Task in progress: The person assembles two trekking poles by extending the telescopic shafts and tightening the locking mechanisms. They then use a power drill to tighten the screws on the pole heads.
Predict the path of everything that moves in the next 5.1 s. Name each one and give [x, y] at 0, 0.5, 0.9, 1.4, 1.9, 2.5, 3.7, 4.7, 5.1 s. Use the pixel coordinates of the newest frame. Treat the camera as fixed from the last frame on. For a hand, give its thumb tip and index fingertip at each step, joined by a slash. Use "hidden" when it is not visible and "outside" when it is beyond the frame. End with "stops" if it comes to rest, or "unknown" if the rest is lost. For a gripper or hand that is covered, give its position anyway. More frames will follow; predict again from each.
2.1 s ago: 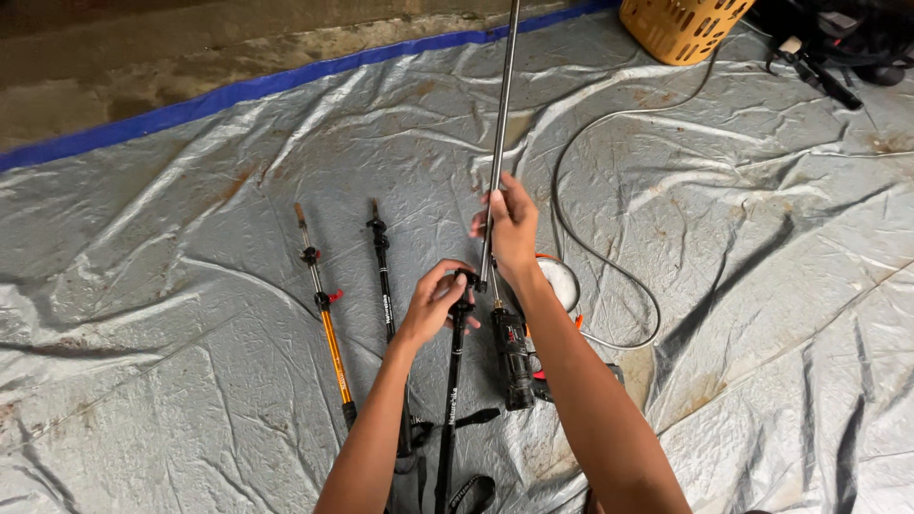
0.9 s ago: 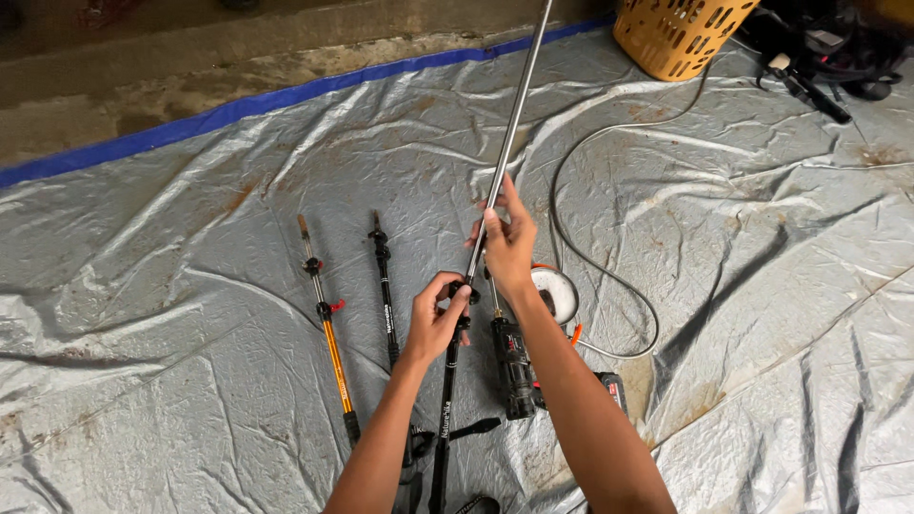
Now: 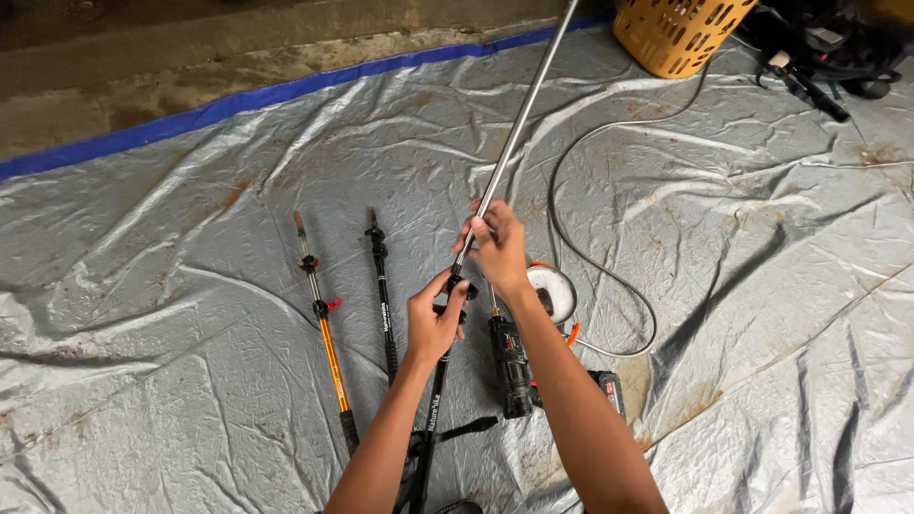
black trekking pole: [434, 403] [437, 401] [437, 407] [434, 409] [435, 414] [433, 429] [447, 409] [455, 403] [451, 394]
silver pole shaft with black tip: [520, 121] [510, 122] [508, 119] [502, 124] [511, 129] [505, 129] [498, 135] [481, 143] [461, 147]
left hand: [462, 284]/[463, 267] [468, 284]/[467, 269] [476, 284]/[468, 276] [469, 291]/[470, 274] [485, 294]/[471, 273] [483, 292]/[468, 276] [468, 288]/[465, 274] [462, 288]/[464, 277] [449, 279]/[454, 268]
right hand: [476, 215]/[472, 209] [472, 223]/[471, 220] [472, 228]/[472, 225] [471, 222]/[470, 223] [476, 226]/[475, 226] [466, 241]/[466, 237] [477, 236]/[483, 232] [466, 231]/[463, 235] [458, 232]/[463, 231]

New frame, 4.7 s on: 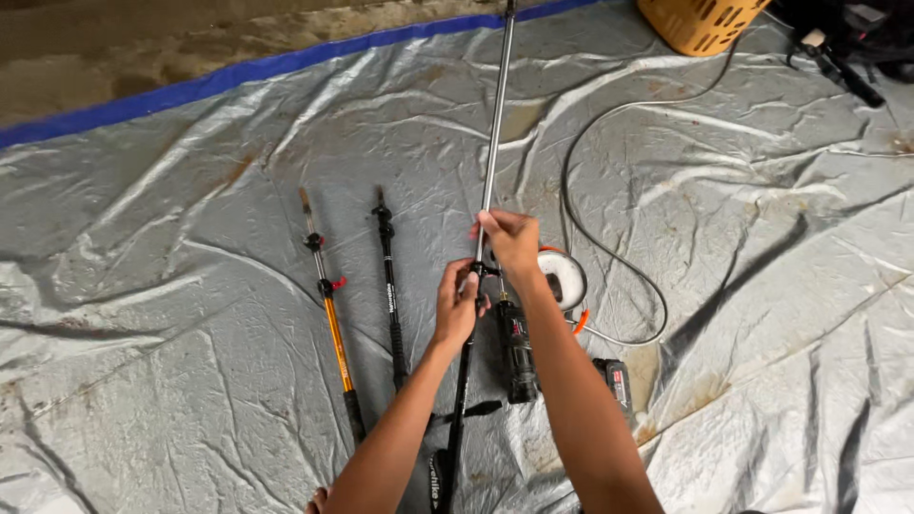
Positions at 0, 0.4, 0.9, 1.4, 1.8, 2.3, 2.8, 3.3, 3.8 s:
silver pole shaft with black tip: [497, 121] [475, 124] [476, 141] [495, 152] [500, 159] [498, 177] [497, 194] [494, 198] [494, 207]
right hand: [477, 213]/[474, 218] [469, 215]/[475, 213] [469, 234]/[469, 230] [480, 238]/[486, 236] [481, 221]/[481, 221] [488, 229]/[479, 230] [483, 227]/[478, 232] [485, 222]/[481, 227] [486, 214]/[487, 218]

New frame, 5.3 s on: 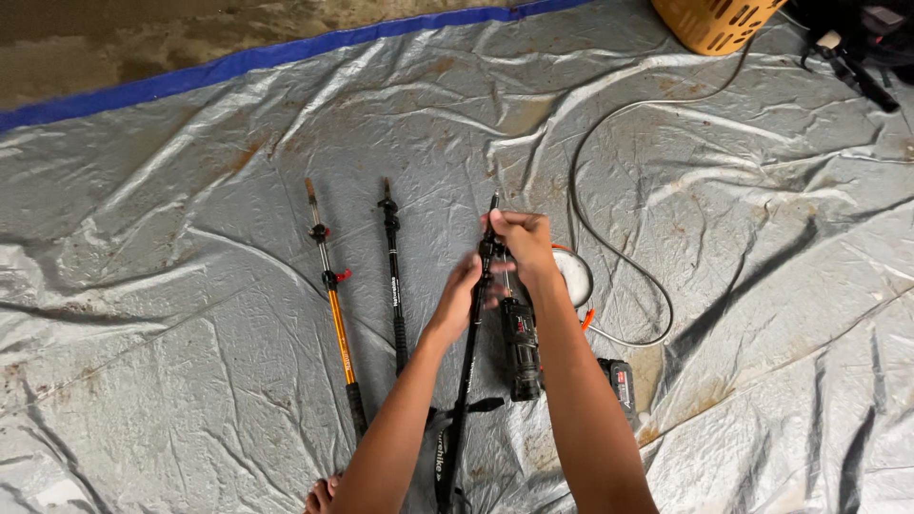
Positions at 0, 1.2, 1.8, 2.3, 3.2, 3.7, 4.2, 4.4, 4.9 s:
left hand: [478, 252]/[491, 256] [481, 260]/[463, 230] [479, 261]/[460, 234] [481, 263]/[462, 236] [475, 260]/[459, 231] [477, 260]/[462, 232] [482, 268]/[464, 239] [482, 268]/[464, 239] [472, 251]/[465, 226]
right hand: [491, 210]/[486, 216] [483, 231]/[482, 230] [488, 232]/[485, 229] [492, 231]/[484, 233] [488, 229]/[480, 225] [489, 231]/[481, 227] [493, 233]/[486, 236] [494, 232]/[488, 242] [495, 227]/[481, 221]

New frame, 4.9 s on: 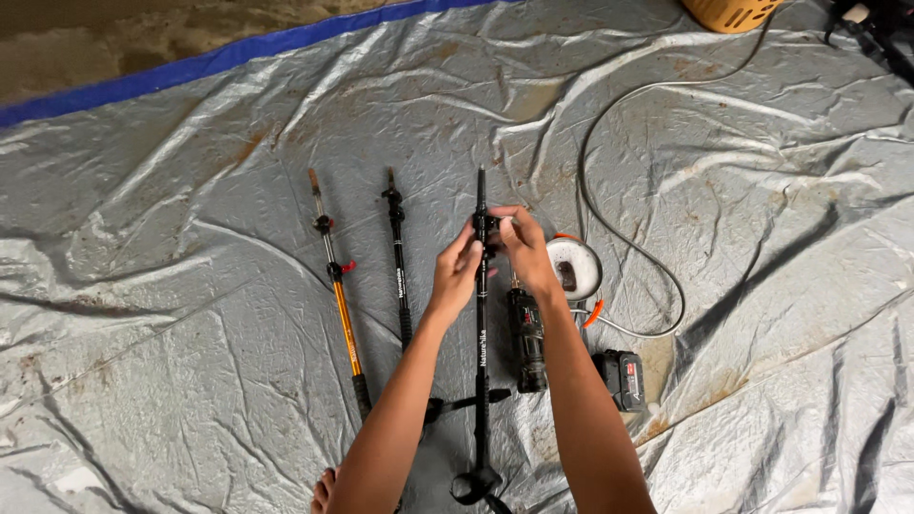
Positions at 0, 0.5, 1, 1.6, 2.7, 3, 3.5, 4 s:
black trekking pole: [483, 343] [489, 344] [483, 345] [473, 329] [459, 367] [458, 365] [456, 368] [455, 356]
black cordless drill-style pressure washer: [528, 343] [528, 343] [528, 343] [528, 343] [528, 343] [528, 343] [528, 342] [521, 294]
left hand: [480, 243]/[473, 216] [497, 257]/[485, 225] [496, 257]/[472, 225] [481, 264]/[462, 239] [469, 294]/[467, 269] [466, 295]/[464, 270] [463, 296]/[460, 271] [463, 282]/[453, 264]
right hand: [503, 217]/[489, 211] [483, 228]/[501, 224] [477, 231]/[488, 223] [496, 226]/[488, 227] [506, 358]/[517, 299] [520, 368]/[518, 300] [546, 379]/[542, 336] [541, 333]/[535, 308]

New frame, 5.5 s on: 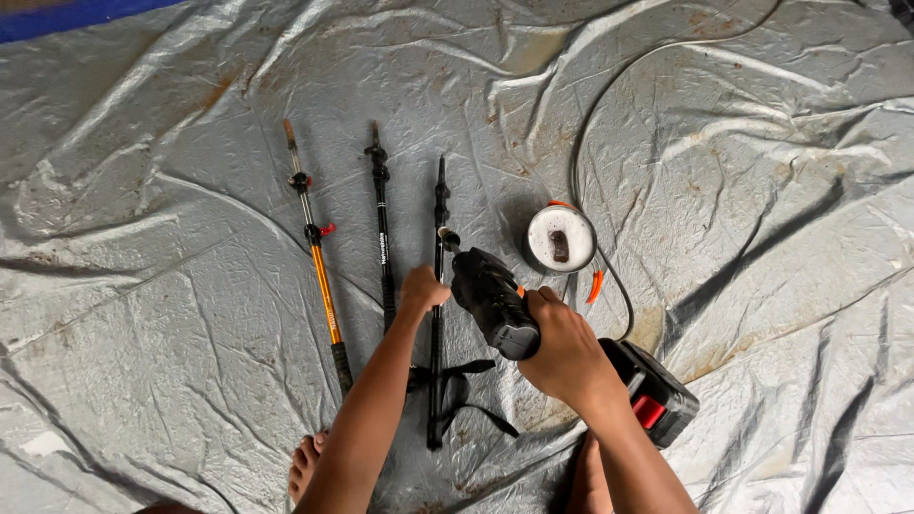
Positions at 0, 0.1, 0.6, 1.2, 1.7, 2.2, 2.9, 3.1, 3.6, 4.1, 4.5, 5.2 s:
black trekking pole: [437, 304] [440, 297] [437, 275] [441, 268] [439, 259] [435, 250] [436, 239] [442, 236] [439, 232] [445, 229] [449, 246] [437, 242]
black cordless drill-style pressure washer: [496, 304] [495, 310] [492, 305] [504, 306] [503, 310] [499, 314] [520, 333] [523, 332] [528, 348] [532, 317] [523, 302] [515, 292]
left hand: [449, 295]/[432, 276] [453, 291]/[437, 271] [439, 255]/[438, 239] [447, 251]/[451, 247] [449, 257]/[435, 234] [451, 267]/[441, 236] [439, 253]/[434, 236] [442, 268]/[436, 236] [438, 261]/[438, 235] [455, 275]/[439, 245] [464, 270]/[458, 262] [447, 248]/[439, 240]
right hand: [543, 353]/[525, 323] [542, 356]/[522, 325] [537, 351]/[519, 321] [540, 344]/[536, 332] [541, 352]/[531, 328] [555, 359]/[530, 334] [576, 373]/[562, 359] [574, 372]/[562, 357] [594, 390]/[571, 375] [587, 363]/[566, 342] [564, 352]/[556, 314] [562, 344]/[549, 299]

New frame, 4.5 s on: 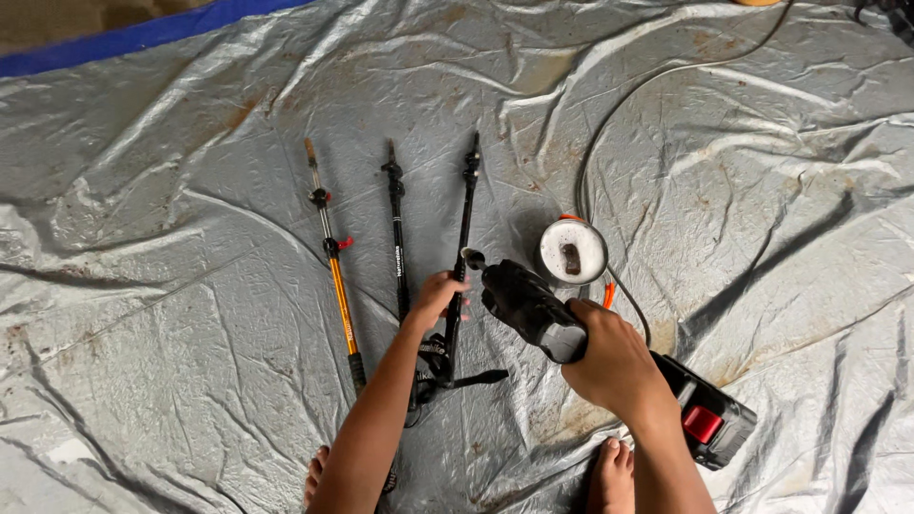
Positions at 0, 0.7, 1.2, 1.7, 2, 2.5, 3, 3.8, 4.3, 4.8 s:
black trekking pole: [460, 260] [449, 260] [461, 286] [456, 297] [458, 312] [475, 304] [584, 287] [517, 291] [637, 398] [637, 398]
black cordless drill-style pressure washer: [534, 313] [527, 303] [529, 288] [515, 298] [510, 315] [526, 326] [475, 325] [333, 366] [426, 409] [426, 409]
left hand: [474, 283]/[468, 275] [457, 262]/[449, 254] [460, 275]/[456, 275] [461, 280]/[460, 284] [469, 296]/[464, 287] [479, 284]/[478, 280] [466, 304]/[459, 272] [390, 304]/[373, 286] [417, 307]/[409, 286] [393, 311]/[387, 295]
right hand: [576, 361]/[566, 325] [573, 354]/[559, 311] [576, 341]/[565, 291] [529, 333]/[534, 296] [533, 354]/[526, 316] [479, 300]/[481, 274] [568, 281]/[573, 258] [518, 297]/[524, 267] [470, 292]/[469, 274] [452, 304]/[447, 290]

